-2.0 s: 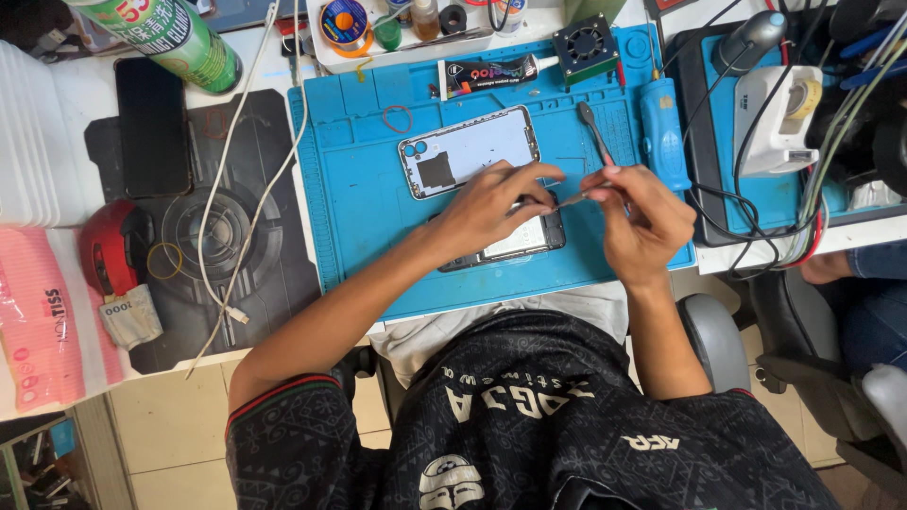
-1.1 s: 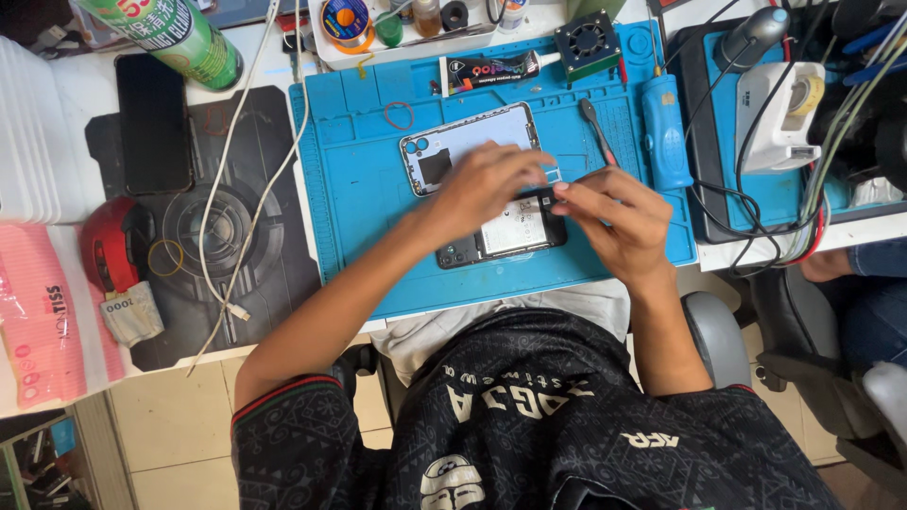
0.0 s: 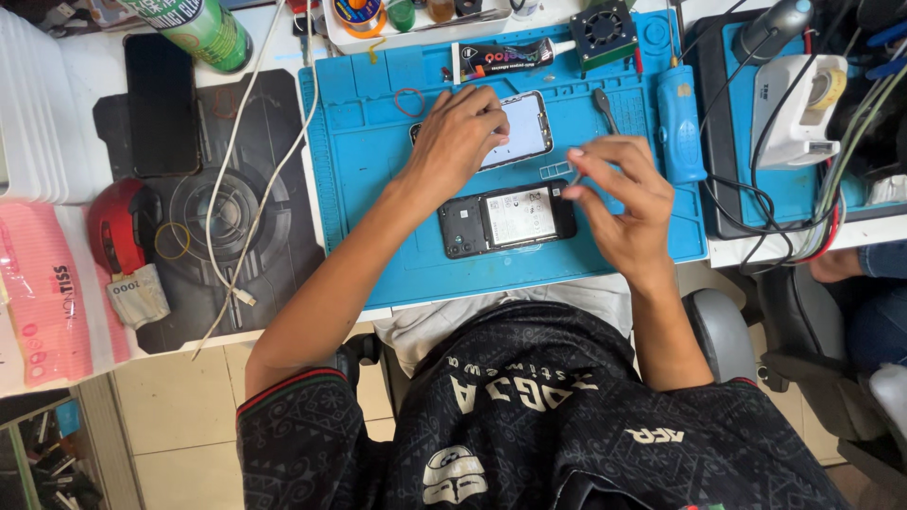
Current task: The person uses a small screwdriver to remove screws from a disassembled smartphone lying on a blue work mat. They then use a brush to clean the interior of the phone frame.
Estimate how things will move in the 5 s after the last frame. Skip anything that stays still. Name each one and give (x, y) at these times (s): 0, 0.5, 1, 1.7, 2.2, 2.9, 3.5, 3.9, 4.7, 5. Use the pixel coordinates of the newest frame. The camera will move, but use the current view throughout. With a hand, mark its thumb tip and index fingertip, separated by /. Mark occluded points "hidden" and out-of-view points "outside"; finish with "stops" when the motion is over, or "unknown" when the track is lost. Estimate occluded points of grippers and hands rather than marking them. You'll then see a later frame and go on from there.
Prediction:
small silver screwdriver with red cap: (575, 180) (570, 183) (579, 181) (586, 180) (594, 184) (589, 184) (584, 188) (575, 189) (562, 179) (572, 182)
left hand: (504, 144)/(499, 136) (506, 135)/(497, 131) (510, 133)/(502, 130) (512, 126)/(515, 115) (516, 129)/(516, 118) (516, 130)/(519, 118) (517, 131)/(517, 120) (517, 134)/(520, 121) (520, 133)/(522, 120) (527, 136)/(527, 126)
right hand: (562, 187)/(569, 151) (569, 181)/(568, 159) (561, 187)/(579, 156) (569, 193)/(588, 169) (604, 175)/(598, 150) (589, 171)/(596, 158) (578, 186)/(580, 166) (566, 193)/(578, 163) (565, 174)/(554, 153) (577, 174)/(570, 152)

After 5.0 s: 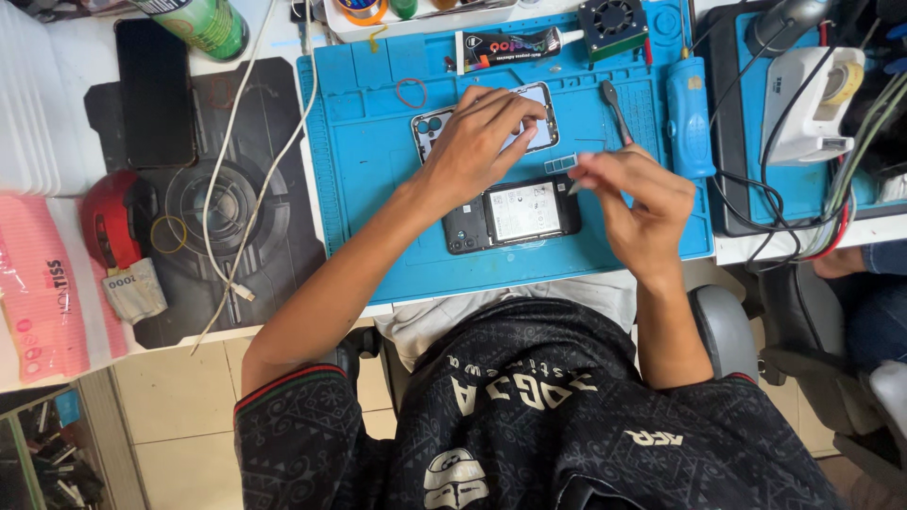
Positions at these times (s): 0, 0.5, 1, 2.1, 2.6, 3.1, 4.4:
small silver screwdriver with red cap: (581, 180) (598, 174) (606, 179) (633, 167) (634, 162) (644, 164) (587, 195)
left hand: (535, 130)/(535, 120) (561, 162)/(558, 143) (560, 168)/(557, 150) (563, 174)/(561, 156) (565, 177)/(560, 158) (569, 171)/(559, 156) (512, 99)/(514, 84)
right hand: (587, 171)/(580, 149) (593, 172)/(599, 148) (590, 177)/(618, 156) (662, 146)/(705, 115) (651, 154)/(702, 115) (637, 150)/(719, 126) (586, 193)/(580, 171)

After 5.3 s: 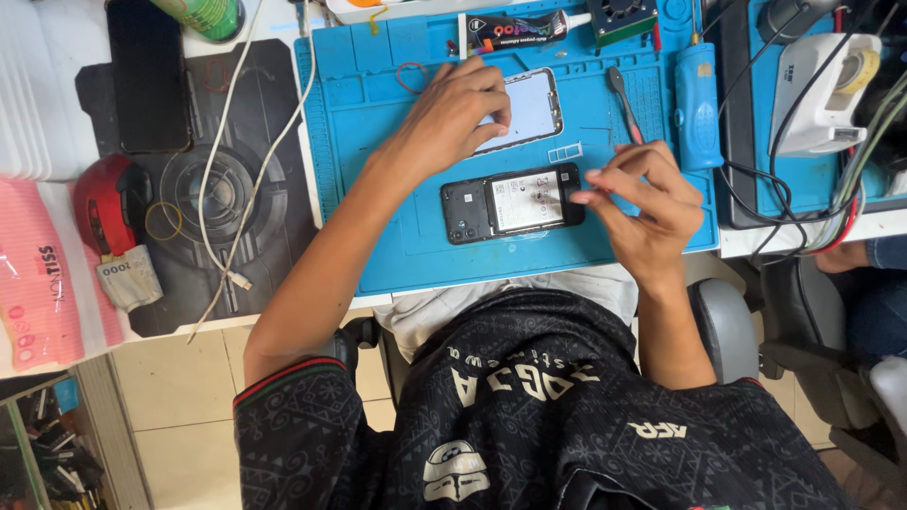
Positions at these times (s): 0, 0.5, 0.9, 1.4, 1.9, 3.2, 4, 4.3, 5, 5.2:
small silver screwdriver with red cap: (591, 188) (587, 187) (591, 188) (598, 186) (600, 191) (600, 190) (601, 182) (639, 173) stops
left hand: (500, 136)/(496, 130) (507, 135)/(504, 128) (511, 130)/(503, 122) (526, 124)/(519, 119) (561, 154)/(558, 143) (565, 166)/(563, 154) (567, 176)/(572, 172) (569, 175)/(577, 174) (571, 171)/(576, 167) (573, 184)/(580, 179)
right hand: (572, 191)/(591, 166) (596, 185)/(592, 162) (589, 182)/(599, 159) (590, 181)/(607, 158) (586, 185)/(602, 169) (583, 193)/(604, 164) (603, 178)/(614, 146) (646, 169)/(694, 144) (632, 169)/(692, 140) (635, 167)/(686, 133)

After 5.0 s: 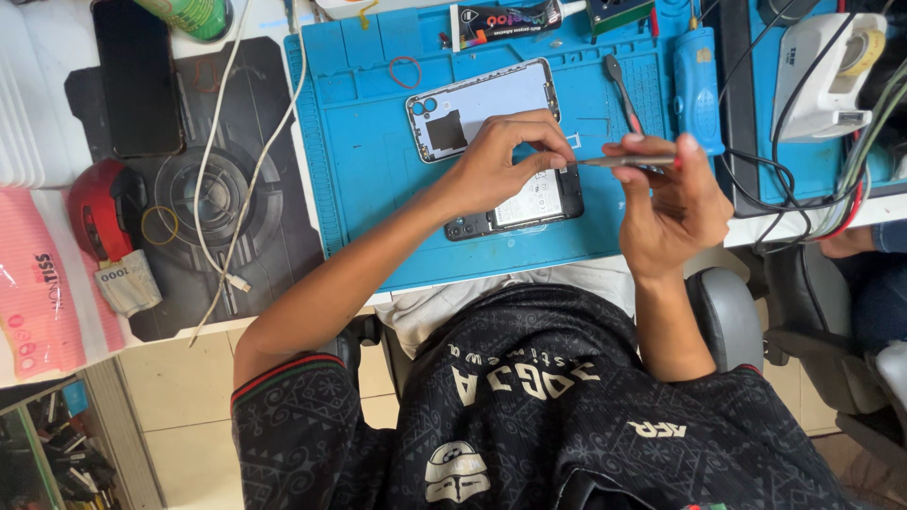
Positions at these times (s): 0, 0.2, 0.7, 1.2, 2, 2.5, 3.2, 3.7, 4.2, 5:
small silver screwdriver with red cap: (631, 160) (629, 162) (614, 170) (609, 174) (608, 169) (600, 173) (601, 172) (602, 167) (643, 159) (647, 157)
left hand: (564, 164)/(569, 160) (565, 177)/(573, 172) (564, 152)/(576, 146) (554, 129)/(566, 126) (511, 132)/(506, 122) (453, 12)/(453, 4) (490, 50)/(474, 20) (531, 100)/(525, 73) (570, 173)/(578, 142) (568, 171)/(573, 144)
right hand: (624, 160)/(683, 130) (628, 158)/(677, 122) (603, 171)/(628, 127) (599, 175)/(619, 136) (600, 162)/(608, 133) (583, 172)/(604, 152) (589, 169)/(605, 143) (598, 184)/(607, 148) (659, 157)/(703, 125) (663, 156)/(717, 123)

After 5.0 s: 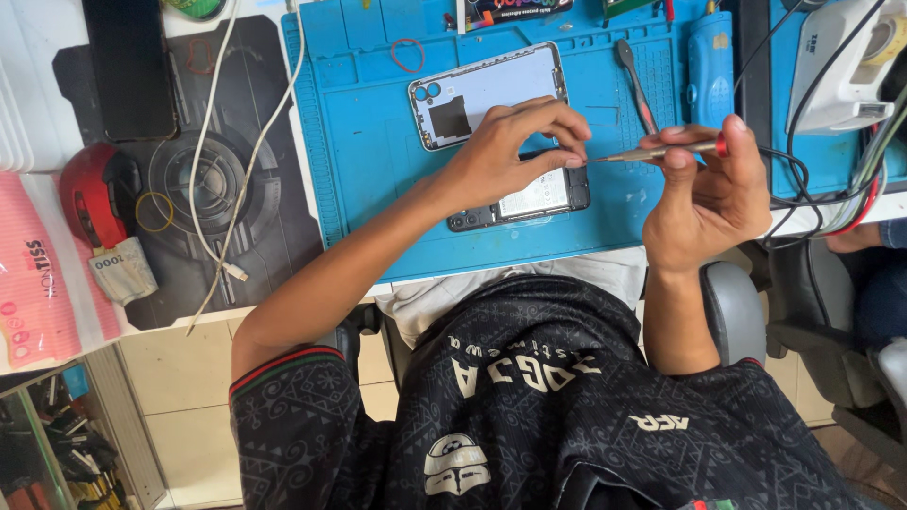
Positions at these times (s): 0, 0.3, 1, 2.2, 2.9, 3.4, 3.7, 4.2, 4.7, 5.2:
small silver screwdriver with red cap: (660, 150) (651, 147) (633, 139) (618, 112) (598, 120) (608, 136) (621, 162) (613, 173) (605, 189) (601, 191)
left hand: (578, 164)/(584, 136) (581, 171)/(581, 146) (569, 173)/(594, 161) (564, 155)/(564, 95) (557, 167)/(572, 105) (567, 174)/(585, 106) (579, 191)/(599, 130) (572, 151)/(593, 97) (503, 306)/(494, 303) (422, 404)/(434, 402)
right hand: (677, 150)/(735, 116) (654, 143)/(705, 102) (620, 145)/(656, 85) (602, 112)/(667, 52) (587, 126)/(624, 62) (595, 143)/(630, 79) (609, 168)/(648, 111) (604, 180)/(631, 132) (603, 192)/(607, 168) (599, 192)/(607, 181)

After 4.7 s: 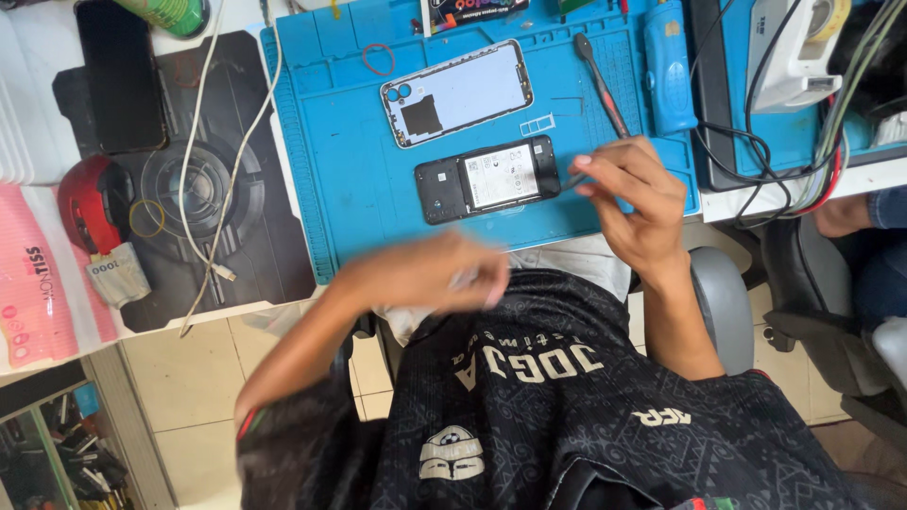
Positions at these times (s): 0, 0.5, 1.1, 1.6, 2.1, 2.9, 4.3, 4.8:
small silver screwdriver with red cap: (581, 177) (577, 180) (563, 191) (565, 181) (568, 188) (584, 180) stops
left hand: (491, 298)/(483, 296) (420, 401)/(431, 399) (538, 212)/(537, 185) (541, 215)/(547, 193) (534, 214)/(541, 197) (525, 201)/(523, 160) (526, 200)/(525, 167) (528, 201)/(524, 168)
right hand: (581, 181)/(580, 155) (578, 181)/(581, 169) (555, 190)/(569, 172) (582, 182)/(575, 162) (569, 184)/(574, 165) (571, 189)/(597, 150) (602, 189)/(585, 181) (605, 183)/(586, 170)

